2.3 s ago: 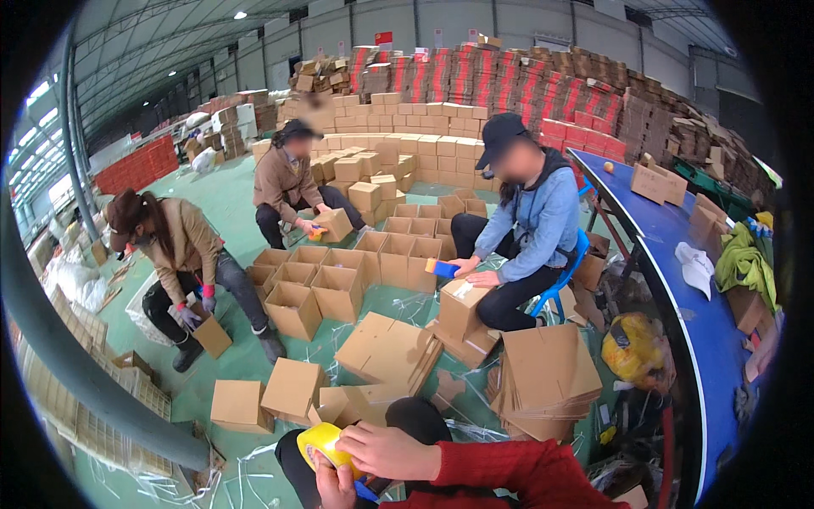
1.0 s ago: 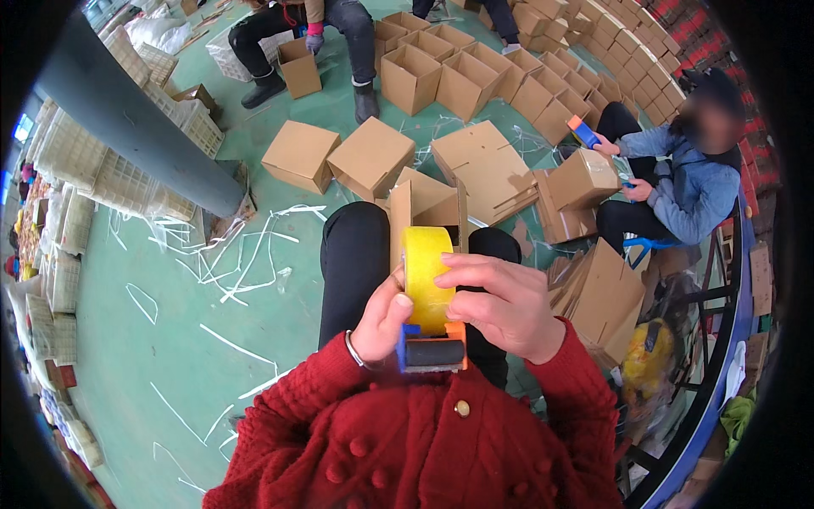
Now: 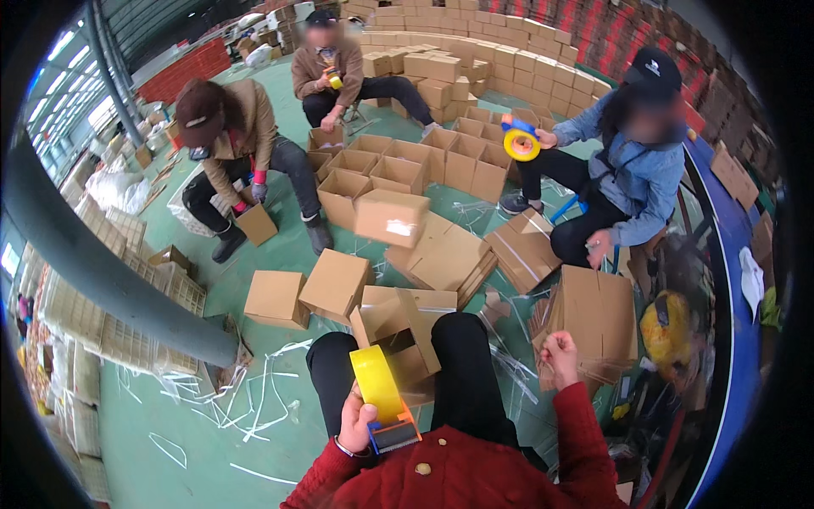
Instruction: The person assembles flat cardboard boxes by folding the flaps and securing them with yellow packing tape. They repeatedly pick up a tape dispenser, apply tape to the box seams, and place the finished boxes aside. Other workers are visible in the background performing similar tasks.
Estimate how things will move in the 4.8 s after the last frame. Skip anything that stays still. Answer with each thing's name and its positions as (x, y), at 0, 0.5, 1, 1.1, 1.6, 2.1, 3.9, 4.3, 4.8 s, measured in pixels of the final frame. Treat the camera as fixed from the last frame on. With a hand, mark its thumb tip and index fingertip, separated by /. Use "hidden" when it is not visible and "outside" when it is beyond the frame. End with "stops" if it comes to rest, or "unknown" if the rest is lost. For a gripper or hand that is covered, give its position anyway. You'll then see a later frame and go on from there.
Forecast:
yellow packing tape roll: (376, 383) (403, 383) (368, 371) (367, 371) (359, 379) (351, 386) (376, 381) stops
blue and orange tape dispenser: (394, 431) (411, 431) (371, 407) (369, 407) hidden hidden (426, 435) (427, 432) (433, 425)
left hand: (371, 405)/(376, 380) (394, 402)/(400, 378) (361, 373)/(353, 355) (357, 373)/(349, 355) (363, 371)/(349, 351) (359, 374)/(344, 351) (415, 419)/(393, 383) (417, 420)/(397, 380) (418, 406)/(394, 379)
right hand: (547, 339)/(550, 338) (583, 403)/(584, 405) (640, 378)/(643, 377) (661, 376)/(662, 375) (708, 328)/(706, 328) (710, 324)/(705, 324) (418, 398)/(419, 386) (419, 395)/(421, 382) (417, 382)/(421, 375)

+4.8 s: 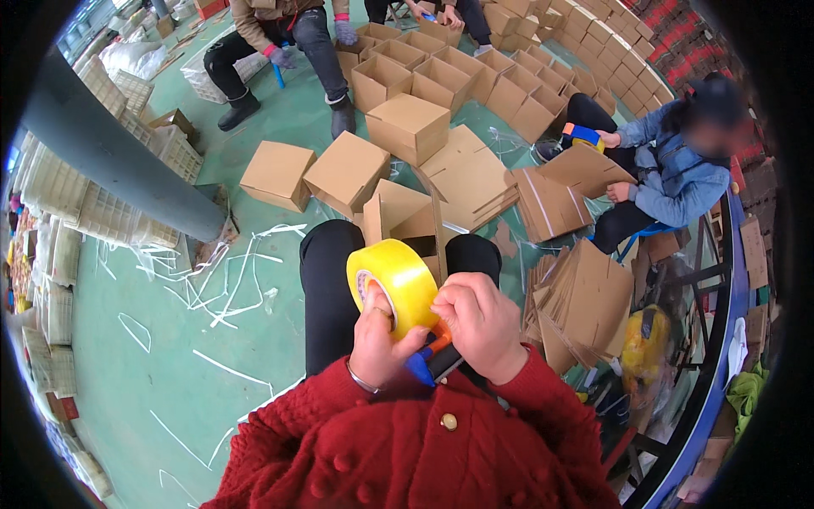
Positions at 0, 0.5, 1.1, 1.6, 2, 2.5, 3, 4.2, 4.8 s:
yellow packing tape roll: (392, 288) (386, 282) (398, 275) (384, 330) (393, 321) (345, 314) (389, 315) (374, 311) (393, 315)
blue and orange tape dispenser: (435, 358) (431, 348) (402, 321) (414, 339) (433, 311) (509, 305) (575, 311) (582, 307) (434, 230)
left hand: (424, 331)/(405, 293) (420, 324)/(398, 285) (383, 291)/(407, 280) (379, 332)/(377, 285) (377, 316)/(373, 284) (341, 289)/(355, 273) (381, 304)/(376, 269) (361, 313)/(348, 275) (382, 323)/(372, 285)
right hand: (438, 304)/(447, 297) (436, 306)/(444, 298) (398, 349)/(407, 298) (412, 371)/(400, 332) (418, 334)/(427, 291) (537, 311)/(520, 297) (583, 313)/(576, 323) (575, 306)/(565, 312) (461, 234)/(464, 227)

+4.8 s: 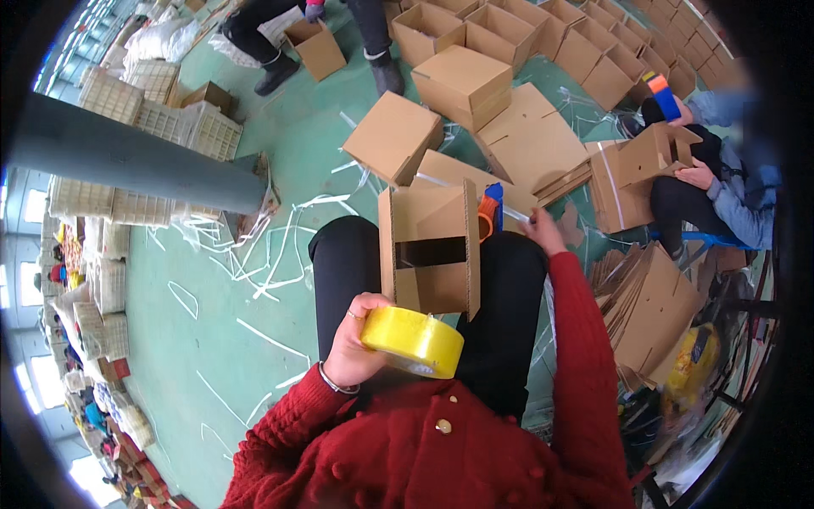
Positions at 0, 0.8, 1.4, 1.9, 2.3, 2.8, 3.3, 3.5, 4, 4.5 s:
yellow packing tape roll: (412, 341) (399, 375) (388, 378) (386, 386) (350, 369) (365, 359) (340, 336) (354, 339) (283, 334) (320, 288)
blue and orange tape dispenser: (490, 211) (477, 231) stops
left hand: (400, 344)/(389, 307) (403, 373)/(380, 325) (390, 370)/(360, 333) (382, 376)/(352, 324) (342, 353)/(294, 320) (348, 346)/(347, 295) (328, 316)/(350, 291) (343, 304)/(367, 294) (245, 310)/(225, 273) (302, 274)/(323, 255)
right hand: (520, 220)/(525, 211) (425, 361)/(433, 358) (435, 396)/(428, 407) (418, 426)/(422, 437) (406, 427)/(411, 428) (395, 461)/(397, 459) (390, 444)/(386, 446) (395, 445)/(390, 449) (345, 393)/(362, 387) (346, 397)/(349, 405)

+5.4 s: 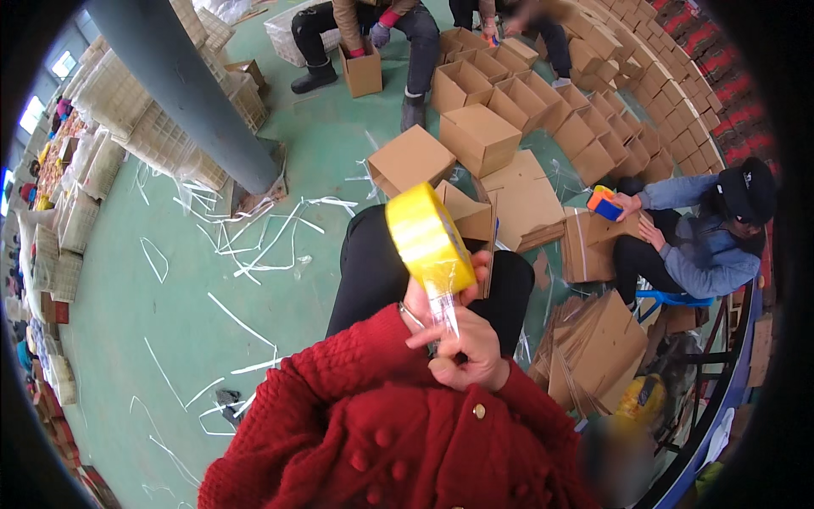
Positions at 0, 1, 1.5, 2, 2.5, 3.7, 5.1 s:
yellow packing tape roll: (430, 241) (391, 236) (429, 267) (431, 270) (431, 271) (420, 275) (404, 252)
left hand: (434, 242)/(474, 249) (378, 222)/(343, 199) (420, 259)/(397, 232) (417, 261)/(409, 235) (424, 265)/(425, 236) (420, 276)/(407, 258) (386, 248)/(351, 211)
right hand: (430, 356)/(435, 354) (550, 276)/(559, 261) (444, 295)/(448, 272) (452, 292)/(457, 280) (435, 295)/(444, 284) (462, 318)/(483, 288) (544, 288)/(538, 280)

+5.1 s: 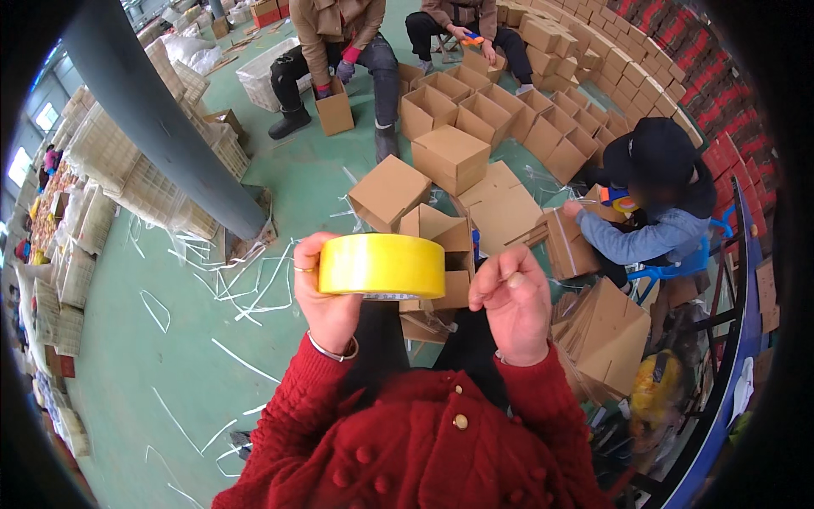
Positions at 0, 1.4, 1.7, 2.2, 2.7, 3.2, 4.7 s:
yellow packing tape roll: (382, 266) (368, 291) (378, 280) (388, 283) (360, 281) (398, 287) (428, 345)
left hand: (366, 265)/(331, 237) (354, 276)/(322, 261) (353, 264)/(329, 246) (377, 272)/(355, 232) (337, 259)/(329, 232) (375, 271)/(368, 237) (410, 364)/(410, 340)
right hand: (510, 275)/(505, 271) (423, 317)/(442, 294) (434, 312)/(444, 290) (447, 339)/(439, 300) (539, 281)/(540, 282) (528, 388)/(527, 395) (453, 359)/(435, 312)

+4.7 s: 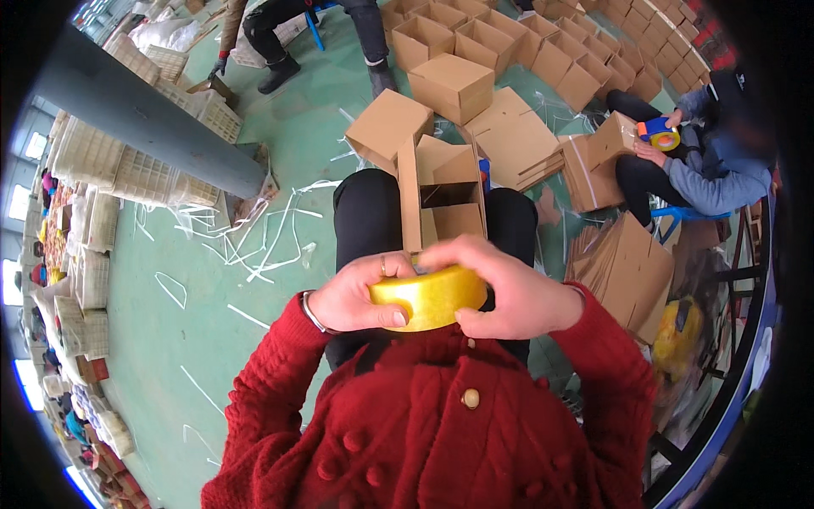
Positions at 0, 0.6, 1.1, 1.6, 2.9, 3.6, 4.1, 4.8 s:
yellow packing tape roll: (427, 298) (433, 280) (435, 283) (439, 287) (443, 293) (443, 291) (440, 297) (442, 298)
left hand: (407, 322)/(409, 291) (425, 332)/(413, 293) (429, 335)/(416, 297) (437, 341)/(419, 301) (445, 345)/(420, 311) (446, 345)/(423, 307) (442, 341)/(421, 309) (438, 344)/(420, 313)
right hand: (458, 313)/(433, 258) (479, 305)/(471, 292) (478, 305)/(470, 294) (485, 310)/(477, 307) (491, 315)/(496, 332) (496, 322)/(499, 334) (487, 327)/(491, 332) (486, 321)/(486, 332)

